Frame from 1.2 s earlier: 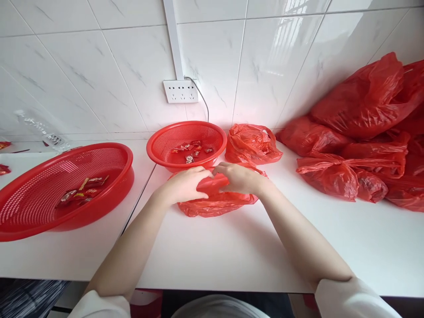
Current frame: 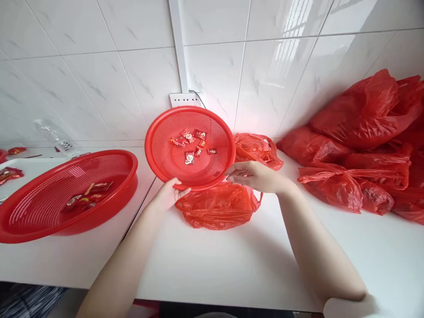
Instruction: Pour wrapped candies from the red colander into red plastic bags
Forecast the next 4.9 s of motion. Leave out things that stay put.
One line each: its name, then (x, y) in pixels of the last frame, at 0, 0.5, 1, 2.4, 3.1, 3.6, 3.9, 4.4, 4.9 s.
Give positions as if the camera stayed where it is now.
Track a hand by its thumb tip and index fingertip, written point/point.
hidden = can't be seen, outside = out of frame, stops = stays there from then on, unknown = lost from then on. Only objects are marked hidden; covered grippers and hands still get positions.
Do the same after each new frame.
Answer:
small round red colander: (190, 148) (198, 142) (220, 147) (173, 129) (198, 135) (182, 137) (198, 139) (187, 134) (194, 136)
dark red candy with white lettering: hidden hidden (216, 172) (203, 202) stops
flat red candy packet: hidden hidden hidden hidden (215, 170) (221, 202) stops
brown and white wrapped candy: (189, 158) (205, 181) (215, 189) (190, 172) (204, 181) (197, 177) (204, 181) (199, 177) (206, 187)
red and gold wrapped candy: hidden (196, 181) (206, 187) (179, 170) (194, 176) (187, 174) (193, 178) (189, 175) (192, 176)
left hand: (183, 182)/(183, 180) (192, 188)/(196, 186) (203, 196)/(207, 193) (182, 181)/(181, 173) (192, 189)/(193, 188) (185, 185)/(188, 182) (190, 188)/(195, 182) (186, 186)/(190, 180) (190, 188)/(194, 183)
right hand: (232, 178)/(225, 177) (230, 168)/(225, 169) (216, 173)/(211, 168) unknown

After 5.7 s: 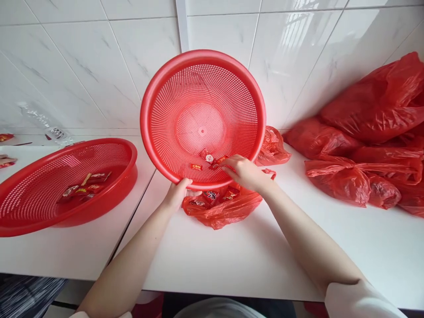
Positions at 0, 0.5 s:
red and gold wrapped candy: (196, 166) (220, 173)
right hand: (224, 169)/(218, 169) (225, 179)/(216, 175)

